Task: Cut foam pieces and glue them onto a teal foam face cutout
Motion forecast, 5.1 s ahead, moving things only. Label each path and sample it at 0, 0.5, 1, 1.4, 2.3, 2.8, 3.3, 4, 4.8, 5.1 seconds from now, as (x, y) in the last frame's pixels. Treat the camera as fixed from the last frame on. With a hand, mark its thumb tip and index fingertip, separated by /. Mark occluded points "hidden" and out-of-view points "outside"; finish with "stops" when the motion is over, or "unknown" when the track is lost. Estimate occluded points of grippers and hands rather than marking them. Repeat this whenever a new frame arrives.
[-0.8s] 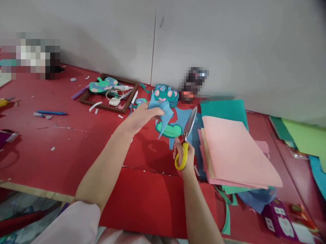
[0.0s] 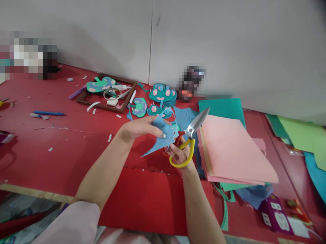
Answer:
scissors with yellow and red handles: (188, 134) (193, 135) (196, 136) (190, 136) (172, 139) (172, 139) (172, 138) (172, 137) (184, 135) (187, 135)
jagged blue foam scrap: (163, 134) (153, 135) stops
narrow blue foam strip: hidden (172, 140) (174, 135) (168, 135) (161, 113) (163, 116) (165, 118) (165, 119) (167, 128) (169, 136)
left hand: (165, 134)/(167, 133) (159, 104)/(159, 103) (175, 136)/(171, 137) (172, 128)/(172, 127) (158, 111)/(160, 112) (162, 116)/(162, 118) (165, 117)/(163, 121) (165, 117)/(163, 121) (170, 119)/(169, 122) (175, 128)/(174, 131)
right hand: (171, 144)/(174, 140) (176, 140)/(181, 137) (176, 139)/(182, 137) (177, 136)/(178, 138) (171, 145)/(167, 151) (170, 144)/(167, 150) (170, 141)/(168, 150) (170, 140)/(171, 151) (175, 136)/(180, 144) (176, 136)/(180, 144)

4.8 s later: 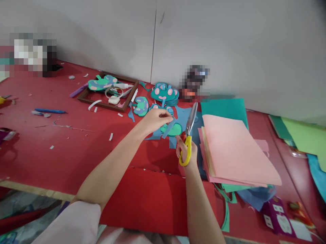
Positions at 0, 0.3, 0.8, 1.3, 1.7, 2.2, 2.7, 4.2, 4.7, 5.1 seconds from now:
scissors with yellow and red handles: (186, 135) (189, 136) (188, 135) (187, 135) (179, 138) (175, 138) (174, 138) (180, 137) (178, 137) (160, 143)
jagged blue foam scrap: (155, 136) (155, 136) (155, 136) (155, 136) (155, 136) (155, 136) (155, 136) (123, 85) (103, 115) (103, 115)
narrow blue foam strip: (169, 128) (170, 135) (166, 135) hidden hidden hidden hidden hidden hidden hidden
left hand: (172, 119)/(171, 122) (177, 128)/(176, 131) (175, 129)/(177, 128) (169, 114)/(172, 114) (169, 114)/(170, 112) (168, 116)/(169, 115) (168, 115)/(168, 115) (112, 86)/(113, 83) (141, 88)/(141, 90) (147, 82)/(148, 86)
right hand: (177, 136)/(181, 144) (178, 136)/(182, 144) (177, 136)/(182, 145) (179, 137)/(176, 139) (172, 141)/(171, 145) (169, 142)/(171, 148) (168, 142)/(172, 150) (173, 138)/(174, 147) (171, 139)/(174, 147) (167, 148)/(166, 142)

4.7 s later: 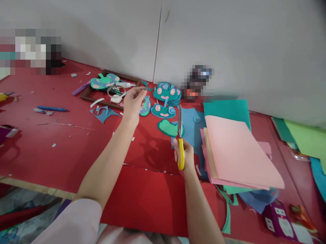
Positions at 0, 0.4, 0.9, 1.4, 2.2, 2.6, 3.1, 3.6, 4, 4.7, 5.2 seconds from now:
scissors with yellow and red handles: (180, 138) (162, 143) stops
narrow blue foam strip: hidden hidden hidden hidden (176, 133) (176, 127) (156, 123) (151, 128) hidden hidden hidden
left hand: (144, 87)/(144, 89) (152, 81)/(152, 86) (164, 95)/(164, 97) (175, 112)/(176, 110) (183, 124)/(182, 123) (178, 119)/(176, 118) (158, 116)/(158, 115) (161, 118)/(163, 115) (164, 123)/(164, 118) (162, 125)/(163, 120) (168, 131)/(169, 122)
right hand: (173, 139)/(177, 148) (169, 148)/(168, 142) (169, 144)/(168, 142) (184, 129)/(176, 128) (183, 130)/(179, 133) (174, 132)/(173, 136) (175, 133)/(173, 135) (177, 133)/(175, 133) (189, 132)/(186, 135) (182, 133)/(180, 141) (187, 132)/(185, 133)

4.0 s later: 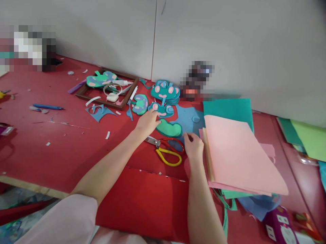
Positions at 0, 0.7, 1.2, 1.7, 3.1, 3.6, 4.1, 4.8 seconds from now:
small curved blue foam piece: (170, 109) (170, 109) (170, 109) (170, 109) (158, 123) (159, 124) (163, 125) (163, 124)
left hand: (161, 122)/(161, 117) (159, 124)/(160, 119) (165, 131)/(166, 121) (163, 131)/(165, 122) (155, 121)/(156, 117) (157, 124)/(157, 123) (162, 128)/(163, 124) (162, 127)/(163, 125)
right hand: (186, 132)/(184, 135) (179, 133)/(177, 141) (185, 132)/(182, 133) (181, 133)/(179, 134) (180, 132)/(179, 134) (181, 132)/(179, 133) (185, 130)/(183, 130) (197, 120)/(196, 114)

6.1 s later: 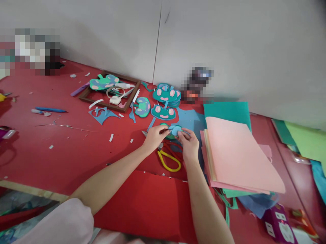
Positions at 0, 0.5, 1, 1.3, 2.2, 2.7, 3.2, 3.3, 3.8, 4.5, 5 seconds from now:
left hand: (169, 131)/(170, 131) (170, 132)/(174, 131) (172, 131)/(175, 134) (172, 131)/(176, 130) (173, 131)/(172, 134) (170, 131)/(170, 129) (172, 132)/(174, 125) (172, 131)/(173, 125) (173, 131)/(170, 133) stops
right hand: (180, 132)/(182, 129) (179, 132)/(179, 133) (180, 132)/(180, 134) (181, 132)/(181, 134) (184, 132)/(178, 132) (178, 133)/(177, 132) (181, 133)/(180, 132) (181, 133)/(180, 132) (178, 133)/(177, 134) stops

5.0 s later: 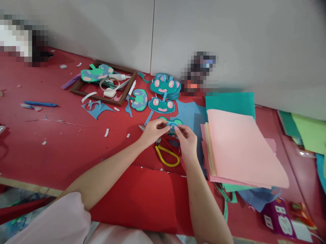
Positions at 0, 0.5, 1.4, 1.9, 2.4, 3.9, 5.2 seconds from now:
scissors with yellow and red handles: (159, 143) (159, 143) (162, 140) (185, 131) (179, 134) (174, 137) (174, 137)
round blue foam piece: (172, 125) (173, 123) (162, 111) (167, 98) (170, 102) (173, 110) (172, 108)
left hand: (172, 127)/(170, 128) (173, 125)/(171, 125) (162, 113)/(159, 112) (167, 101)/(161, 102) (172, 105)/(166, 106) (174, 112)/(168, 114) (171, 111)/(166, 110)
right hand: (177, 127)/(176, 127) (177, 126)/(176, 129) (172, 148)/(173, 142) (176, 135)/(180, 134) (171, 141)/(168, 141) (169, 142)/(165, 145) (167, 143)/(166, 147)

